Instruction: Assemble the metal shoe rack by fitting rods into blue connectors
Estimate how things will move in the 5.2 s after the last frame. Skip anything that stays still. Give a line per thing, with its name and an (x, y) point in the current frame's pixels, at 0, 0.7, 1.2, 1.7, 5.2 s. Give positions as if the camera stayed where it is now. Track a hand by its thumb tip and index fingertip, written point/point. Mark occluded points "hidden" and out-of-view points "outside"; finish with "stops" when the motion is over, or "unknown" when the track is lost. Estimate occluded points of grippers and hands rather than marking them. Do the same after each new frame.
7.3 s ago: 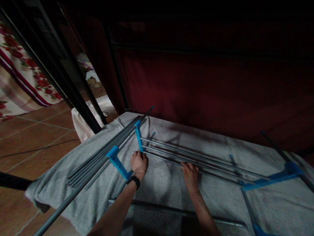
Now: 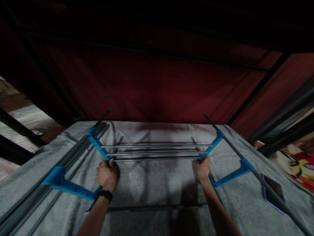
metal rod: (152, 208) (152, 208) (163, 196) (161, 194) (165, 179)
left hand: (112, 159)/(110, 163) (114, 161)/(104, 160) (154, 201)/(158, 194) (153, 197)/(156, 194) (157, 185)/(160, 179)
right hand: (198, 161)/(206, 155) (184, 189)/(181, 179) (178, 201)/(175, 197) (186, 196)/(182, 192) (224, 158)/(218, 158)

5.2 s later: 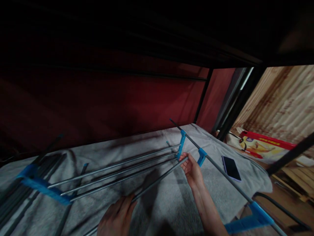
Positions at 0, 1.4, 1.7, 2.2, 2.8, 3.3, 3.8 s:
metal rod: (140, 195) (112, 189) (108, 176) (118, 162) (122, 159) stops
left hand: (131, 206)/(135, 197) (124, 189)/(134, 181) (113, 179)/(127, 164) (128, 161)/(137, 152) (133, 158)/(141, 150) stops
right hand: (188, 153)/(185, 155) (181, 158)/(180, 157) (179, 154)/(178, 151) (184, 147)/(186, 139) (181, 144)/(183, 135) stops

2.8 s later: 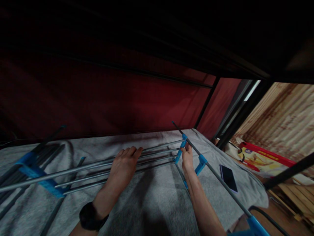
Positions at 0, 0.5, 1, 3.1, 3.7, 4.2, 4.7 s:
shoe rack frame with blue connectors: (133, 163) (134, 163) (134, 164) (131, 168) (124, 172) (124, 172) (130, 169)
metal rod: (122, 157) (122, 157) (122, 157) (128, 153) (130, 151) (135, 151) (137, 151)
left hand: (133, 157)/(141, 150) (132, 158)/(141, 150) (133, 156)/(142, 149) (136, 155)/(143, 150) (138, 155)/(142, 151) (107, 128)/(110, 122) (55, 153)/(54, 150)
right hand: (182, 148)/(184, 139) (182, 148)/(184, 140) (182, 148)/(184, 140) (180, 150)/(185, 141) (152, 154)/(145, 146) stops

